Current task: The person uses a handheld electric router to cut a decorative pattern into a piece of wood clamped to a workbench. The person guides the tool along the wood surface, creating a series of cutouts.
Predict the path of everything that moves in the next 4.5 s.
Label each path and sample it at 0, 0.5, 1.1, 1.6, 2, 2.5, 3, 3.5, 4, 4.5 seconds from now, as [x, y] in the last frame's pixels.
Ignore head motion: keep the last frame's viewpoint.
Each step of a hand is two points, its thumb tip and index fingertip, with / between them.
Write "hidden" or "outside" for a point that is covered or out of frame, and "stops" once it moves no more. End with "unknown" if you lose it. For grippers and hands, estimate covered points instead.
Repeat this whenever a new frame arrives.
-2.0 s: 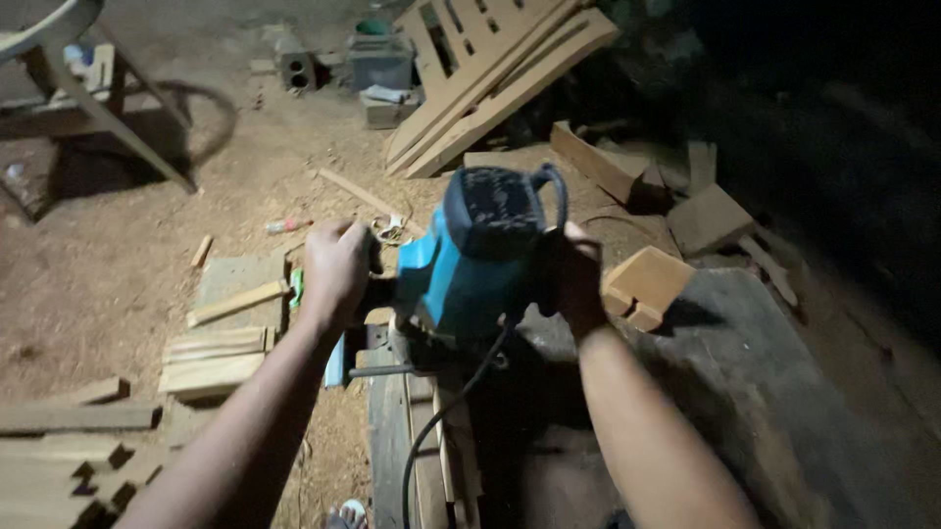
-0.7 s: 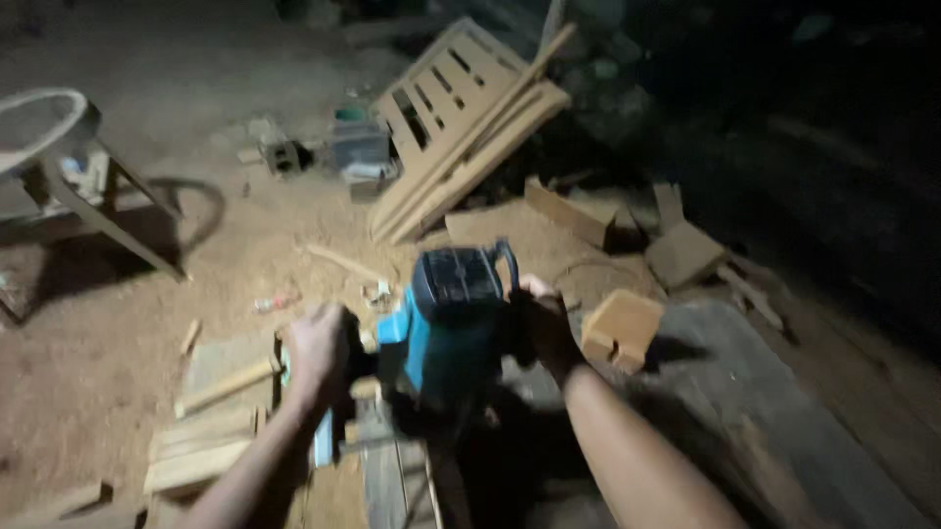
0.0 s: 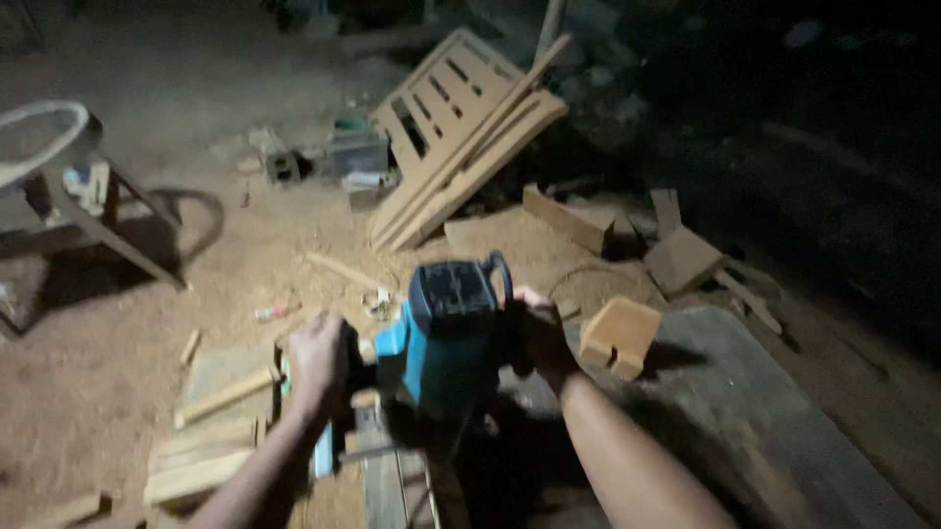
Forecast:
blue and black electric router: [444, 348] [439, 352] [442, 338] [434, 319] [440, 324] [439, 318] [440, 339] [437, 305] [437, 327] [451, 302]
left hand: [351, 315]/[344, 319] [333, 304]/[335, 301] [346, 301]/[345, 313] [326, 297]/[335, 313] [331, 289]/[343, 308] [343, 318]/[338, 317] [335, 308]/[343, 325] [330, 303]/[339, 317] [336, 304]/[343, 324] [338, 284]/[349, 303]
right hand: [505, 265]/[499, 279] [503, 276]/[499, 285] [508, 262]/[501, 273] [504, 270]/[499, 280] [502, 265]/[492, 275] [512, 283]/[503, 290] [500, 279]/[495, 284] [506, 285]/[499, 295] [495, 276]/[494, 268] [528, 268]/[529, 295]

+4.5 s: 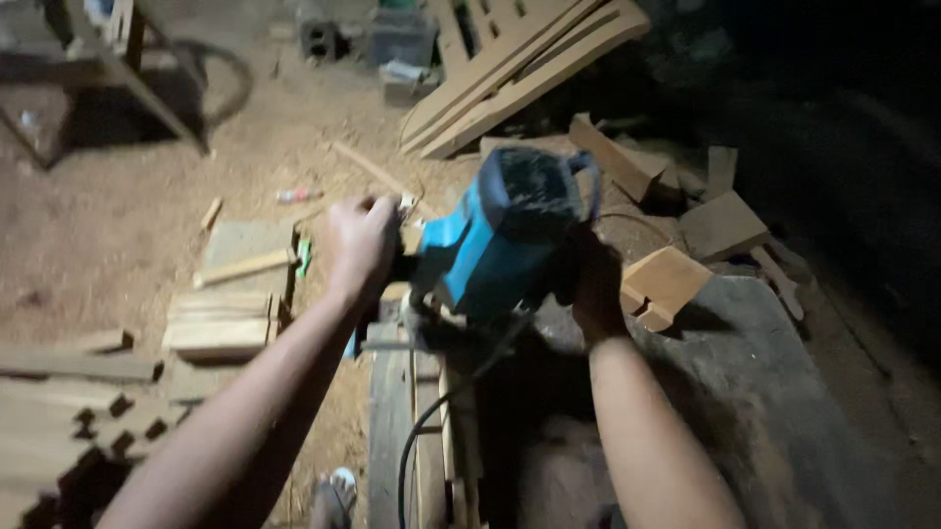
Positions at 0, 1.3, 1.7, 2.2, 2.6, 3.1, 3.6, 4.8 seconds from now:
right hand: [579, 229]/[572, 258] [561, 254]/[561, 255] [588, 240]/[570, 255] [574, 240]/[561, 266] [581, 231]/[559, 244] [575, 230]/[555, 246] [572, 237]/[572, 223] [569, 240]/[555, 261]

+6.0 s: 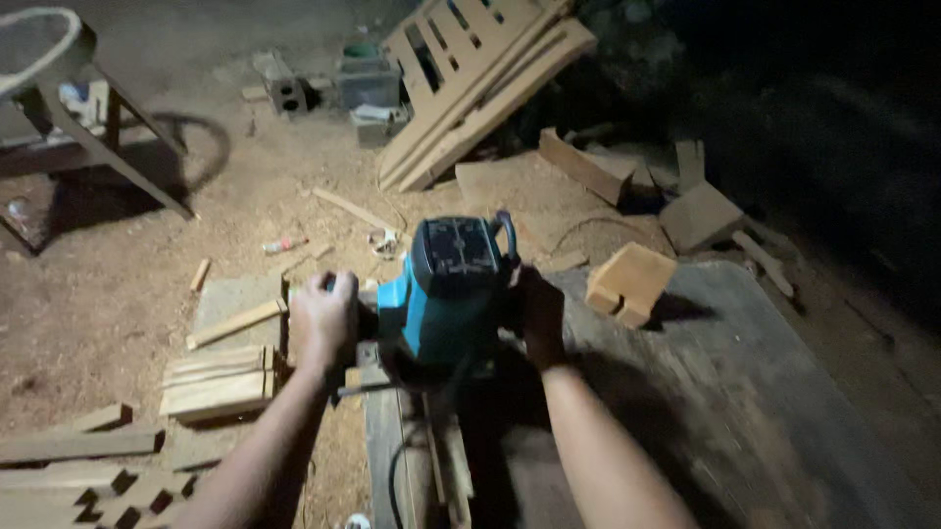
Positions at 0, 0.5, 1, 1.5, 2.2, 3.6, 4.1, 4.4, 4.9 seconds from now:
blue and black electric router: [447, 300] [450, 292] [458, 299] [453, 296] [463, 283] [463, 292] [475, 268] [475, 281] [470, 291]
left hand: [351, 269]/[344, 279] [349, 272]/[345, 287] [353, 274]/[349, 280] [350, 263]/[346, 278] [357, 255]/[350, 268] [357, 262]/[350, 278] [365, 253]/[357, 264] [363, 255]/[359, 273] [363, 262]/[356, 278]
right hand: [520, 271]/[509, 285] [520, 280]/[514, 292] [534, 276]/[521, 284] [534, 274]/[521, 285] [544, 259]/[531, 280] [520, 279]/[531, 267] [568, 253]/[554, 272] [561, 254]/[547, 276] [545, 271]/[539, 263]

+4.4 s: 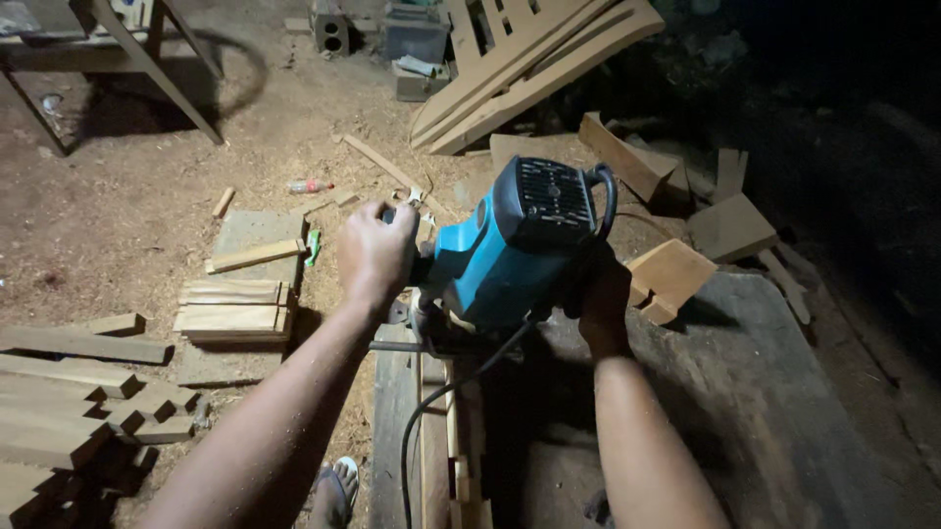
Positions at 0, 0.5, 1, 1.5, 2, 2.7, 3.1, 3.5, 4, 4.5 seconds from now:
blue and black electric router: [509, 253] [501, 262] [510, 256] [521, 239] [520, 238] [511, 238] [510, 240] [507, 242] [508, 242] [517, 252]
left hand: [402, 207]/[394, 226] [400, 214]/[388, 231] [403, 226]/[402, 228] [406, 193]/[396, 206] [408, 193]/[398, 207] [408, 194]/[398, 211] [406, 196]/[394, 209] [406, 190]/[395, 209] [404, 199]/[393, 215] [416, 195]/[405, 212]
right hand: [599, 239]/[580, 260] [579, 254]/[573, 246] [598, 246]/[580, 250] [608, 231]/[587, 238] [598, 232]/[585, 227] [599, 228]/[575, 239] [602, 233]/[575, 255] [577, 237]/[567, 244] [596, 235]/[575, 253] [611, 224]/[593, 263]

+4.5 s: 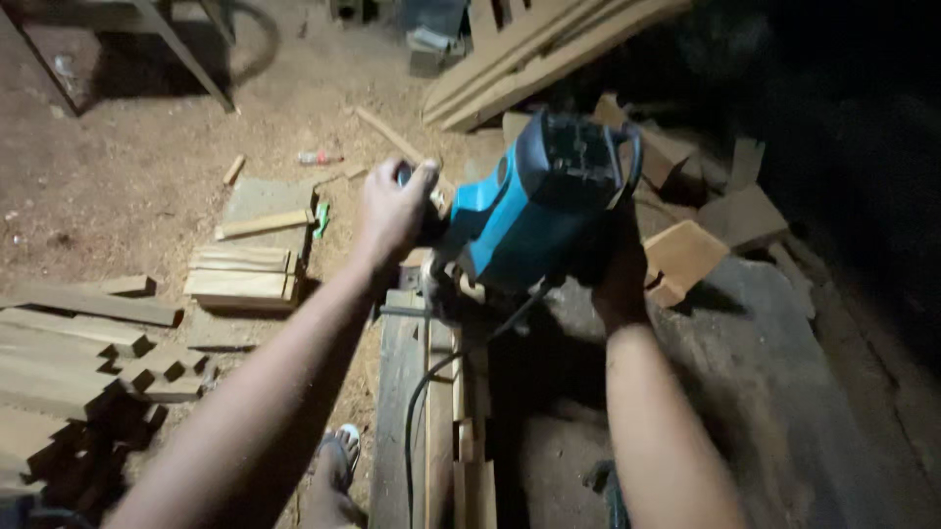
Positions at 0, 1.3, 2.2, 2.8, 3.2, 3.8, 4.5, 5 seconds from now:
blue and black electric router: [531, 216] [516, 233] [514, 226] [512, 221] [500, 244] [501, 230] [509, 222] [516, 231]
left hand: [432, 149]/[418, 168] [416, 178]/[417, 201] [419, 185]/[424, 205] [417, 195]/[418, 212] [417, 188]/[420, 199] [410, 192]/[411, 211] [414, 184]/[415, 211] [424, 162]/[415, 179]
right hand: [628, 194]/[606, 233] [612, 221]/[597, 236] [594, 219]/[584, 240] [589, 223]/[580, 238] [574, 220]/[571, 239] [580, 230]/[573, 252] [577, 226]/[575, 235] [607, 213]/[598, 233]

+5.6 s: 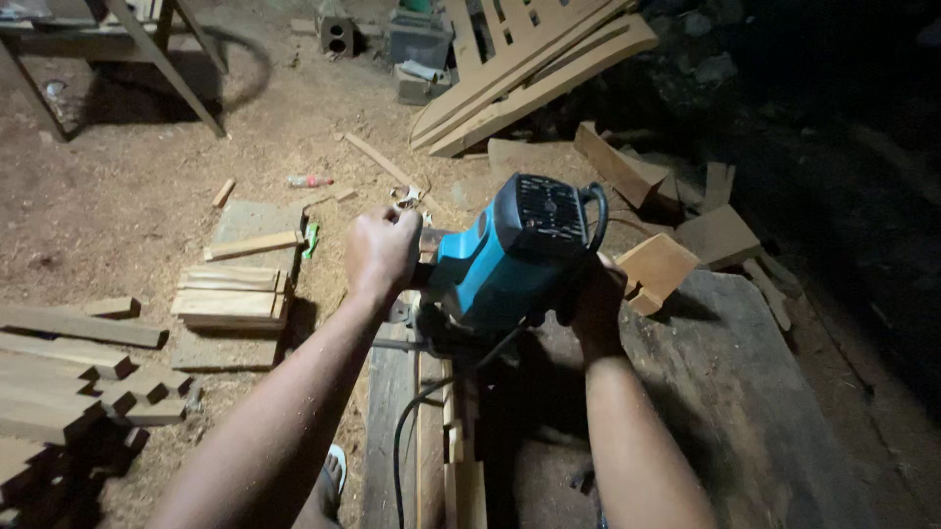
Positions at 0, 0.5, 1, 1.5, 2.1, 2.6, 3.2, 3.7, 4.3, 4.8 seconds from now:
blue and black electric router: [504, 264] [503, 265] [502, 261] [492, 287] [490, 280] [491, 276] [494, 274] [485, 278] [490, 285] [499, 278]
left hand: [407, 210]/[399, 220] [410, 229]/[402, 229] [411, 218]/[403, 234] [405, 229]/[392, 237] [398, 231]/[394, 247] [394, 229]/[390, 243] [404, 228]/[396, 239] [404, 232]/[399, 247] [397, 235]/[388, 249] [399, 236]/[394, 257]
right hand: [586, 247]/[578, 264] [583, 248]/[574, 270] [587, 250]/[572, 272] [578, 263]/[565, 289] [575, 261]/[565, 282] [564, 267]/[556, 284] [573, 264]/[561, 288] [564, 271]/[549, 279] [547, 281]/[550, 290] [576, 265]/[571, 292]

